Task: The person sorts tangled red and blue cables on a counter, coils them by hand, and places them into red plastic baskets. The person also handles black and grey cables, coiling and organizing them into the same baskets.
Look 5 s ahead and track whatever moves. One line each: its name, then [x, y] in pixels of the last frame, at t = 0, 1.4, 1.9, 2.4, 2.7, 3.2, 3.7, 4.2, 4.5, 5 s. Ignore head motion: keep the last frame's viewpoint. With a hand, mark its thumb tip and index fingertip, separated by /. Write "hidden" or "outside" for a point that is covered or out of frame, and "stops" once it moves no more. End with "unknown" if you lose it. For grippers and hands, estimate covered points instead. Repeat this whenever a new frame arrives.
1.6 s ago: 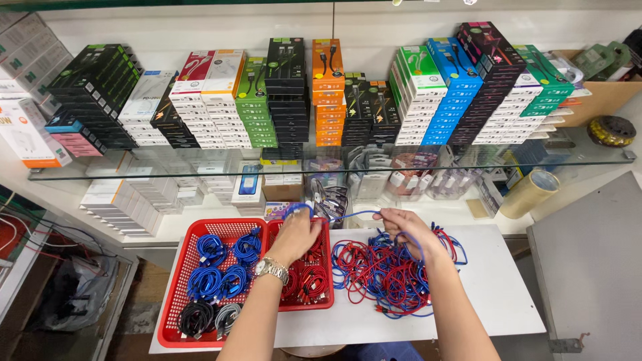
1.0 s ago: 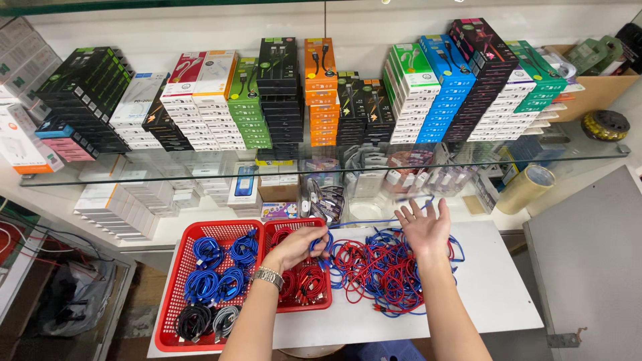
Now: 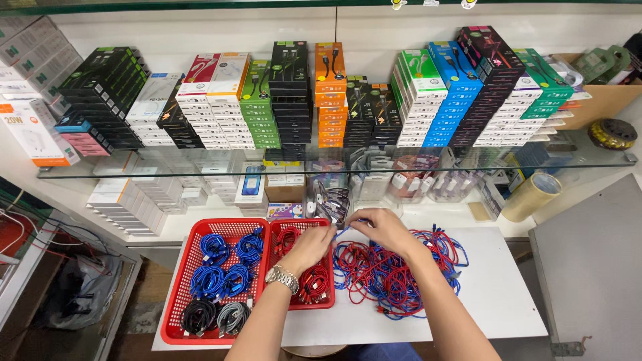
blue braided cable: [332, 234] [346, 230] [355, 229] [356, 235] [352, 235] [329, 240] [264, 263] [231, 276] [232, 277] [236, 283]
left hand: [336, 227]/[333, 245] [345, 218]/[349, 222] [351, 234]/[355, 230] [354, 239]/[356, 239] [350, 238]/[347, 237] [319, 243]/[317, 234] [250, 267]/[245, 260] [215, 281]/[212, 276] [219, 285]/[212, 282] [262, 247]/[260, 247]
right hand: [354, 225]/[349, 222] [354, 225]/[348, 217] [372, 225]/[367, 219] [373, 229]/[358, 234] [366, 238]/[362, 221] [339, 241]/[336, 228] [271, 258]/[266, 249] [238, 270]/[236, 259] [239, 273]/[239, 262] [270, 249]/[270, 247]

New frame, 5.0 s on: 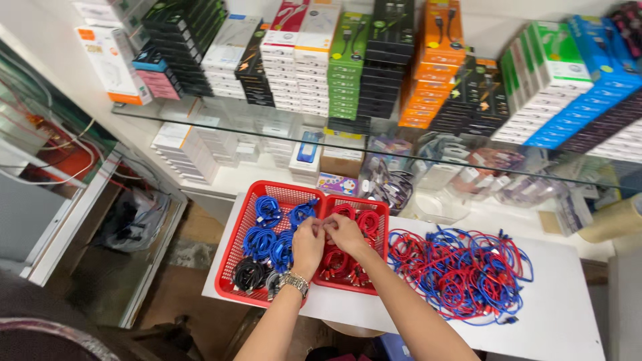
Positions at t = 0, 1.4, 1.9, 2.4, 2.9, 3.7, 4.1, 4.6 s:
red braided cable: hidden [455, 241] [457, 245] [442, 231] [428, 253] [467, 236] [429, 223] [407, 224]
left hand: [322, 225]/[320, 224] [445, 235]/[450, 236] [449, 252]/[440, 229] [416, 220]/[423, 234] [442, 247]/[427, 272] [453, 238]/[446, 254] [419, 212]/[422, 231] [394, 208]/[394, 229]
right hand: [326, 226]/[325, 224] [459, 266]/[451, 264] [473, 258]/[468, 259] [486, 264]/[471, 265] [443, 260]/[444, 257] [469, 228]/[454, 220] [420, 269]/[409, 266] [451, 252]/[446, 257]

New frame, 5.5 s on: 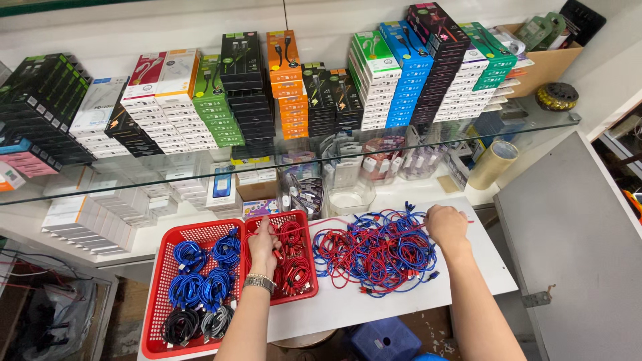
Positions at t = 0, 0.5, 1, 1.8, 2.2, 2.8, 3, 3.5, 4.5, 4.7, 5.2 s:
red braided cable: [311, 223] [300, 244] [323, 241] [310, 225] [341, 233] [349, 238] [349, 230] [324, 225] [298, 208] [309, 194] [323, 220]
left hand: [269, 216]/[273, 231] [294, 211]/[308, 219] [340, 228]/[338, 251] [309, 221]/[314, 225] [338, 226]/[344, 231] [343, 227]/[345, 246] [338, 215]/[348, 225] [333, 229]/[326, 230] [284, 191]/[281, 203] [289, 186]/[293, 191] [319, 216]/[322, 229]
right hand: [425, 219]/[428, 220] [360, 228]/[358, 238] [333, 251]/[319, 233] [333, 233]/[329, 240] [356, 213]/[354, 215] [364, 226]/[363, 232] [367, 219]/[364, 224] [357, 236]/[351, 244] [389, 202]/[386, 201] [354, 227]/[358, 227] [352, 204]/[347, 208]

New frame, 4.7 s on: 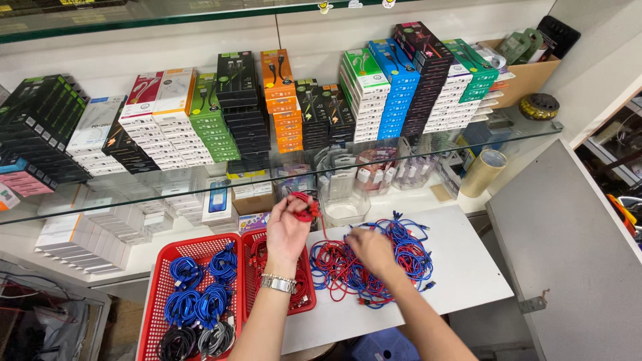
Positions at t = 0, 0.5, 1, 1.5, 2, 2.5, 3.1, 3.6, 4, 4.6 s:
red braided cable: [304, 207] [318, 232] [305, 204] [314, 242] [297, 218] [318, 247] [322, 238] [329, 244] [316, 250] [274, 268]
left hand: [285, 200]/[288, 204] [314, 228]/[317, 241] [294, 193]/[302, 191] [317, 233]/[317, 251] [304, 211]/[306, 215] [312, 230]/[317, 244] [319, 238]/[320, 238] [327, 245]/[330, 240] [316, 250]/[313, 248] [271, 271]/[261, 263]
right hand: [349, 238]/[353, 239] [346, 216]/[341, 220] [325, 246]/[322, 244] [349, 218]/[348, 218] [312, 261]/[310, 258] [328, 234]/[317, 228] [341, 236]/[339, 229] [345, 239]/[336, 236] [317, 257]/[316, 261] [280, 263]/[275, 256]

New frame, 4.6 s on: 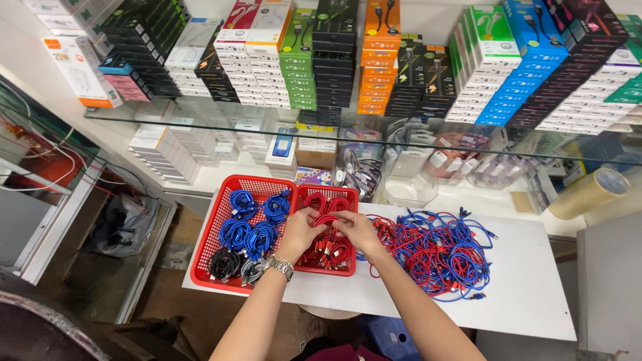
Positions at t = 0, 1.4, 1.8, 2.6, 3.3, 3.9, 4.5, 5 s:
red braided cable: [327, 226] [317, 242] stops
blue braided cable: hidden hidden [476, 257] [453, 236] [411, 205] [383, 205] [412, 218] [409, 209]
left hand: [325, 228]/[317, 217] [393, 237]/[390, 231] [449, 264]/[451, 257] [445, 237]/[447, 236] [404, 208]/[410, 215] [368, 198]/[377, 202] [409, 231]/[410, 201] [388, 201]/[395, 210]
right hand: [334, 223]/[331, 214] [407, 234]/[407, 229] [472, 261]/[485, 254] [467, 238]/[463, 236] [421, 215]/[426, 205] [404, 223]/[402, 226] [419, 212]/[416, 212] [464, 198]/[455, 197]

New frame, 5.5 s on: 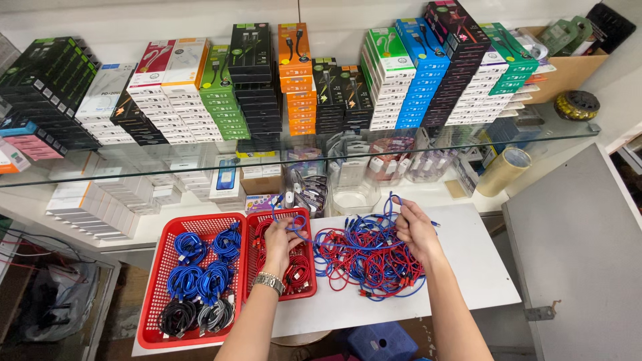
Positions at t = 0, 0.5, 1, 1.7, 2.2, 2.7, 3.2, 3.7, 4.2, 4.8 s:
blue braided cable: [297, 227] [367, 220] [357, 215] [358, 221] [364, 225] [357, 211] [339, 211] [344, 215] [357, 208] [349, 221]
left hand: [287, 221]/[296, 219] [367, 227]/[363, 213] [344, 211]/[348, 213] [347, 229]/[352, 231] [366, 230]/[365, 224] [368, 220]/[371, 231] [361, 221]/[366, 224] [336, 205]/[345, 205] [357, 213]/[365, 215] [355, 226]/[359, 234]
right hand: [405, 206]/[396, 200] [378, 216]/[370, 219] [406, 230]/[403, 239] [409, 220]/[405, 224] [378, 221]/[375, 231] [379, 226]/[372, 232] [368, 229]/[362, 227] [391, 250]/[388, 254] [392, 229]/[386, 228] [396, 222]/[396, 223]

